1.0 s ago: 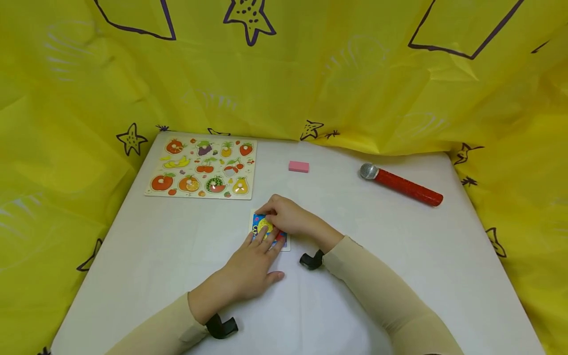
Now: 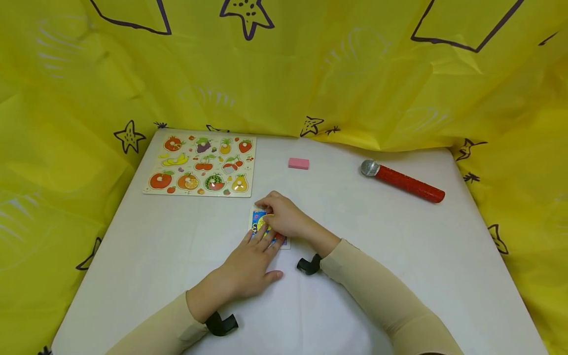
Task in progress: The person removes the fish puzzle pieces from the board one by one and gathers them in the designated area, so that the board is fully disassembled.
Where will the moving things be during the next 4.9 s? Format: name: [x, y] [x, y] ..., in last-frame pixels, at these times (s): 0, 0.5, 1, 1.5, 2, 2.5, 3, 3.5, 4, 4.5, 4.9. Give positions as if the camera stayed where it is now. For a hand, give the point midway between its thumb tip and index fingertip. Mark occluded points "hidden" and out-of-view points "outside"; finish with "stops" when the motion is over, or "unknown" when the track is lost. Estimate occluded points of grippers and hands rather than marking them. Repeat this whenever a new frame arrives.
mostly blue corner puzzle piece: [258, 216] [258, 216] [256, 216] [252, 215] [291, 197] [303, 195] stops
right hand: [263, 213] [261, 214] [261, 213] [257, 212] [295, 193] [308, 192] [309, 191] [288, 195] [269, 217] stops

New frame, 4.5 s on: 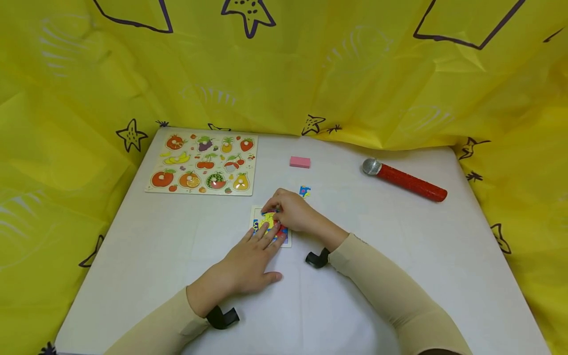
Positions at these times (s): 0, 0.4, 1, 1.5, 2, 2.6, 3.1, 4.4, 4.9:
yellow, red and blue edge puzzle piece: [269, 216] [268, 214] [275, 208] [320, 194] [329, 194] stops
right hand: [272, 215] [273, 212] [280, 205] [326, 192] [338, 191] [336, 191] [332, 191] [285, 216] [286, 211]

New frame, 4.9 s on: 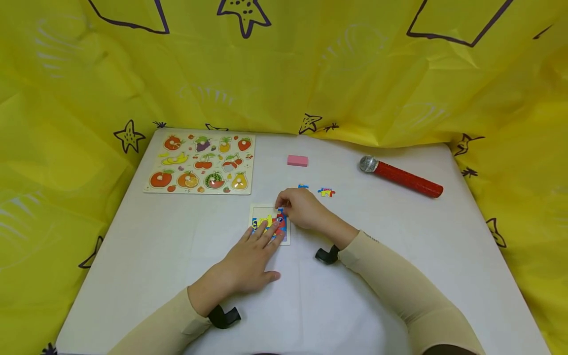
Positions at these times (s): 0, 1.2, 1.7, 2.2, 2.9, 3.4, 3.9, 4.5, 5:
blue and red corner puzzle piece: [281, 211] [319, 202] [349, 196] stops
right hand: [284, 210] [322, 198] [352, 192] [354, 191] [355, 188] [322, 191] [266, 208] [261, 218] [261, 219]

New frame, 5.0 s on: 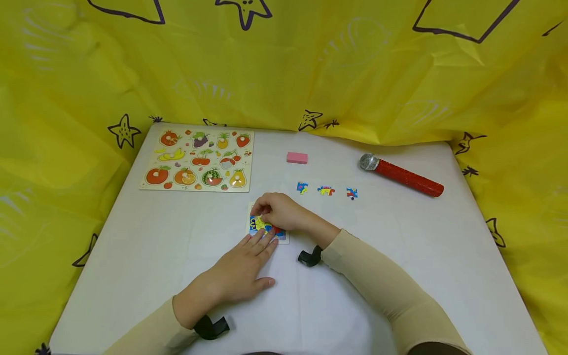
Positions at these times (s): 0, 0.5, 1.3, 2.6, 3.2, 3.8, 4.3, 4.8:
fish tail puzzle piece: [256, 223] [255, 223] [275, 208] [302, 206] hidden hidden hidden hidden
right hand: [260, 218] [260, 219] [280, 204] [307, 199] [273, 215] [271, 219] [271, 219] [276, 213]

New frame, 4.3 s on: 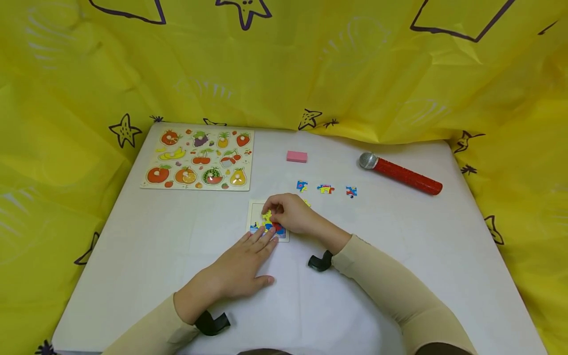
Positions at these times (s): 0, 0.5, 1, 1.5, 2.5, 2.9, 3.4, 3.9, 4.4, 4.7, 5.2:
yellow fish body puzzle piece: [267, 218] [272, 213] [310, 208] [327, 205] stops
red fish face puzzle piece: [279, 222] [279, 222] [279, 222] [279, 222] [279, 222] [279, 222] [278, 223] [279, 221] [278, 221] [277, 216] [306, 212]
right hand: [271, 217] [276, 211] [315, 204] [332, 201] [286, 217] [279, 219] [280, 224] [281, 220] [282, 218] [282, 215] [311, 210]

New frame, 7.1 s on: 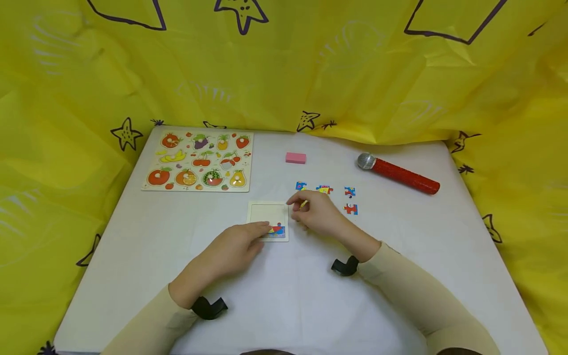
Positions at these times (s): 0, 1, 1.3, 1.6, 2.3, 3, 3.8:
left hand: [271, 236] [252, 227] unknown
right hand: [293, 212] [256, 233] [257, 234] [257, 232] [258, 233] [256, 233] [262, 225]

